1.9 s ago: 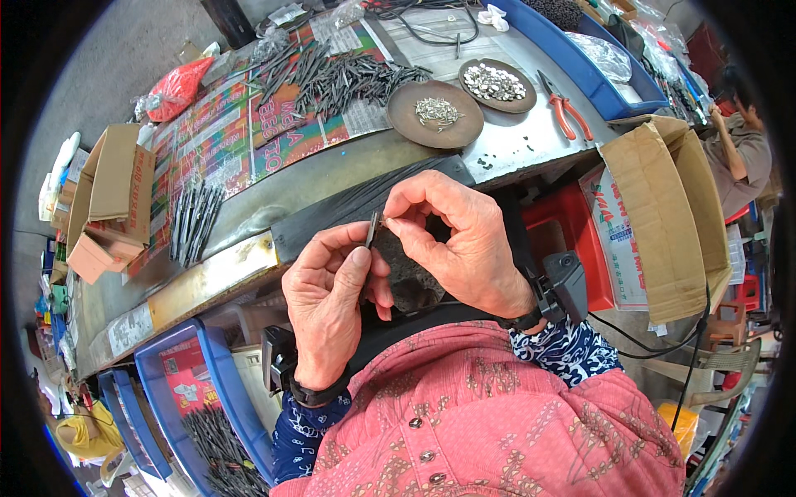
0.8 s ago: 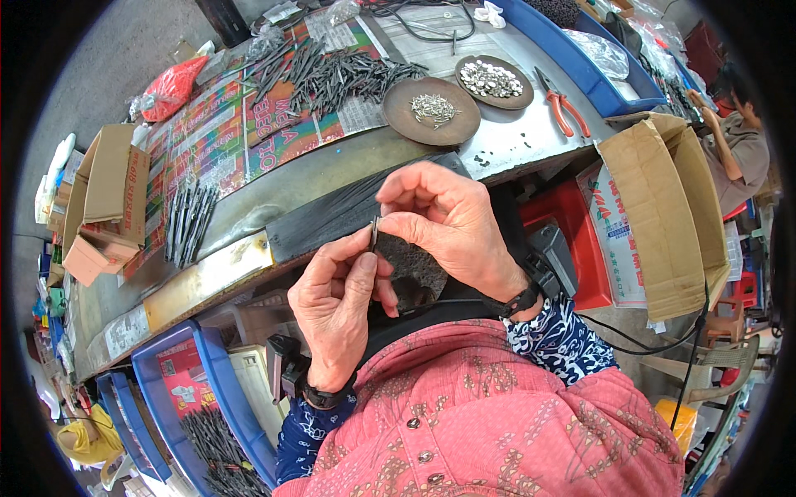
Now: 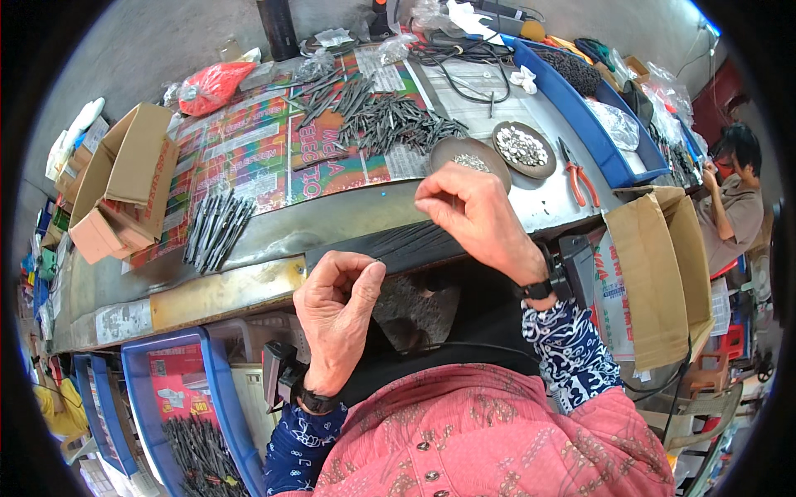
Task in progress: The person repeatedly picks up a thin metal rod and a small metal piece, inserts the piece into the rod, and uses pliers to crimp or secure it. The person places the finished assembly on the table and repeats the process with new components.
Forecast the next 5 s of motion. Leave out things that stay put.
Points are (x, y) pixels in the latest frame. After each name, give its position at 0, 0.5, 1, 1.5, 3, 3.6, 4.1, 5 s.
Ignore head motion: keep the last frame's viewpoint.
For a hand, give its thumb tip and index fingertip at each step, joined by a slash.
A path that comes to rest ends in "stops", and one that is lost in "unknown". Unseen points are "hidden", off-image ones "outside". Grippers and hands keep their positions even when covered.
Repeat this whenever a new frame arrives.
thin dark metal rod: (383, 265) (364, 258) (374, 264) hidden (400, 288) (396, 288) (395, 282) (403, 222)
left hand: (380, 267)/(374, 269) (367, 265)/(363, 268) (374, 269)/(368, 272) (368, 265)/(364, 270) (392, 296)/(391, 297) (392, 296)/(390, 299) (395, 285)/(388, 295) (398, 238)/(396, 232)
right hand: (424, 205)/(426, 196) (387, 154)/(389, 146) (349, 149)/(355, 142) (362, 149)/(364, 150) (408, 266)/(414, 257) (398, 268)/(407, 261) (394, 266)/(410, 261) (564, 183)/(582, 168)

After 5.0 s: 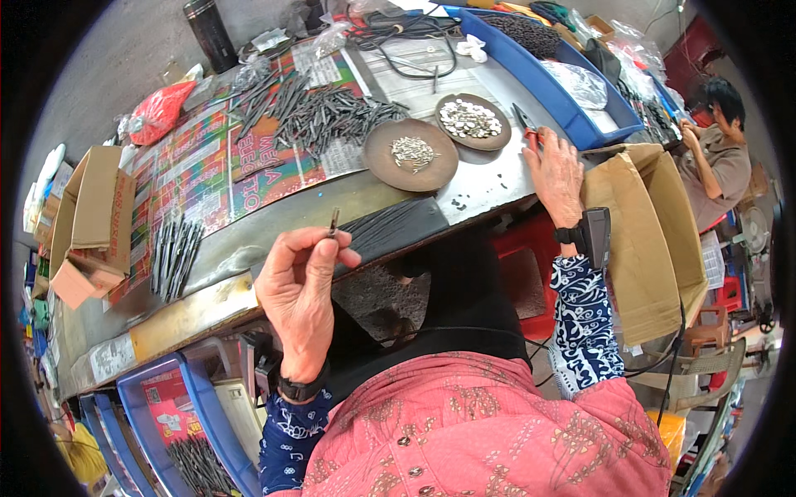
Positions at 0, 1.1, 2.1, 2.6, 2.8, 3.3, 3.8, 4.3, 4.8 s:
thin dark metal rod: (333, 225) (338, 228) (330, 235) (347, 237) (341, 239) (346, 240) (357, 254) (359, 262) (358, 271)
red-handled pliers: (529, 129) (351, 222) (536, 137) (533, 146) stops
small silver metal cap: hidden hidden hidden hidden hidden hidden (360, 273) (356, 285) (351, 293)
left hand: (329, 243)/(329, 235) (331, 240)/(332, 236) (326, 251)/(330, 246) (343, 257)/(339, 246) (341, 258)/(334, 242) (338, 264)/(337, 249) (347, 281)/(346, 267) (350, 293)/(350, 274) (344, 292)/(345, 278)
right hand: (527, 151)/(544, 133) (382, 246)/(383, 220) (534, 150)/(548, 150) (494, 152)/(506, 134) (463, 154)/(467, 137) (474, 147)/(475, 141) (372, 276)/(375, 263) (366, 285)/(370, 272) (364, 280)/(380, 251)

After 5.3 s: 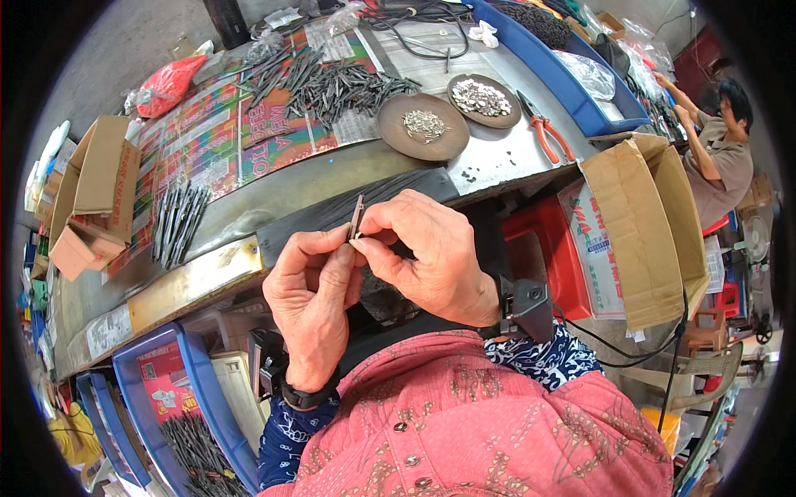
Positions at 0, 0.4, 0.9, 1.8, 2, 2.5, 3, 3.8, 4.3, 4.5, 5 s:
thin dark metal rod: (356, 220) (356, 220) (354, 229) (357, 225) (360, 218) (355, 220) (355, 228) (375, 191) (365, 203) (371, 218) (380, 220)
small silver metal cap: (352, 241) (352, 235) (353, 245) hidden hidden hidden hidden hidden (363, 214) hidden hidden
left hand: (346, 246)/(346, 234) (346, 252)/(348, 236) (346, 256)/(346, 242) (347, 256)/(349, 246) (351, 254)/(349, 246) (348, 250)/(346, 243) (346, 255)/(346, 242) (349, 227)/(359, 206) (352, 225)/(352, 214) (359, 240)/(359, 226) (370, 261)/(366, 241)
right hand: (364, 240)/(374, 230) (357, 240)/(370, 231) (351, 238)/(364, 174) (346, 249)/(366, 240) (347, 236)/(371, 238) (344, 240)/(365, 236) (352, 230)/(376, 229) (392, 186)/(411, 192) (385, 222)/(402, 215) (365, 244)/(387, 235) (367, 235)/(386, 243)

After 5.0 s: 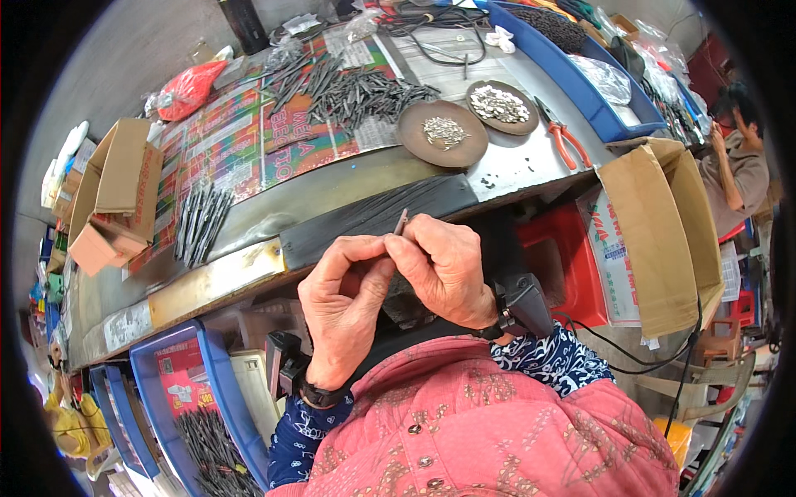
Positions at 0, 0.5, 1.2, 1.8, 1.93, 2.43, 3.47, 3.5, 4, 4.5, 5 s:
thin dark metal rod: (400, 225) (388, 222) (246, 221) (224, 215) hidden hidden hidden hidden hidden hidden hidden
thin dark metal rod: (291, 143) (291, 143) (291, 143) (291, 143) (291, 143) (291, 143) (298, 149) (297, 149) (331, 164) (379, 234) (384, 244)
small silver metal piece: hidden hidden hidden hidden hidden hidden hidden hidden (450, 164) (396, 224) (393, 230)
left hand: (390, 265)/(386, 246) (384, 265)/(376, 250) (239, 239)/(237, 230) (216, 230)/(215, 222) (216, 227)/(215, 219) (215, 220)/(215, 212) (279, 151)/(280, 145) (279, 152)/(279, 145) (316, 181)/(317, 176) (372, 256)/(374, 228) (376, 272)/(378, 237)
right hand: (388, 240)/(406, 248) (376, 235)/(399, 249) (387, 225)/(408, 228) (436, 181)/(450, 186) (454, 167)/(468, 170) (445, 177)/(456, 148) (447, 176)/(451, 158) (448, 177)/(451, 159) (458, 169)/(461, 162) (414, 228)/(408, 221) (403, 228)/(408, 218)

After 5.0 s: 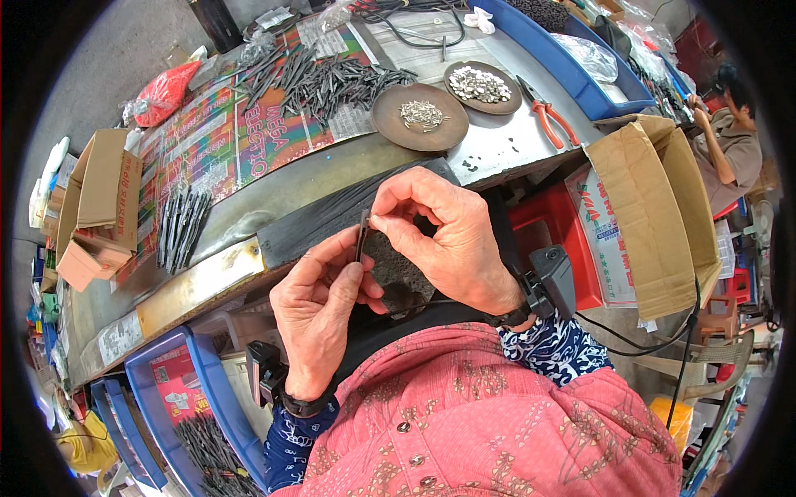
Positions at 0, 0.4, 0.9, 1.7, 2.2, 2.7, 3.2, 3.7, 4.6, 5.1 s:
right hand: (381, 218)/(385, 207) (381, 218)/(383, 208) (377, 220)/(384, 201) (377, 222)/(377, 211) (373, 225)/(379, 219) (373, 228)/(374, 220) (372, 219)/(375, 220) (372, 221)/(375, 223) (370, 228)/(359, 222) (370, 230)/(359, 225)

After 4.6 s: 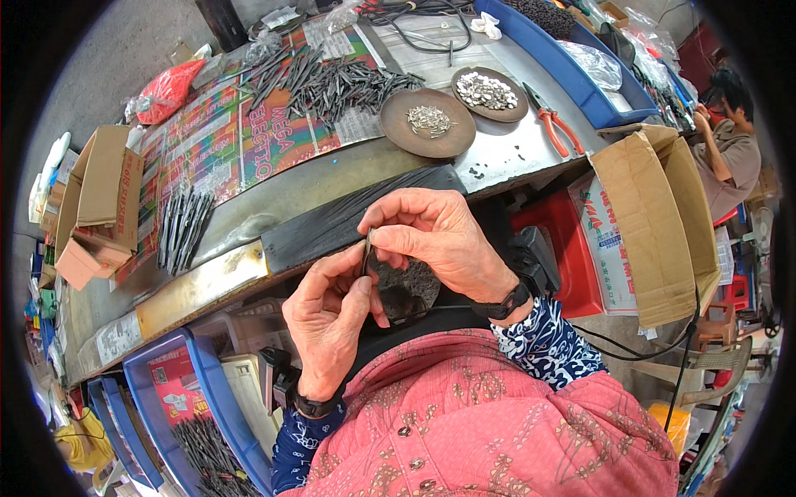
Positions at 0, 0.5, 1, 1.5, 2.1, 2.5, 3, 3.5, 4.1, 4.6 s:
left hand: (366, 280)/(364, 246) (365, 276)/(364, 249) (360, 267)/(360, 250) (357, 265)/(356, 242) (360, 262)/(357, 242) (359, 264)/(357, 241) (361, 267)/(360, 246) stops
right hand: (378, 234)/(366, 228) (378, 237)/(366, 231) (375, 242)/(369, 236) (374, 235)/(377, 237) stops

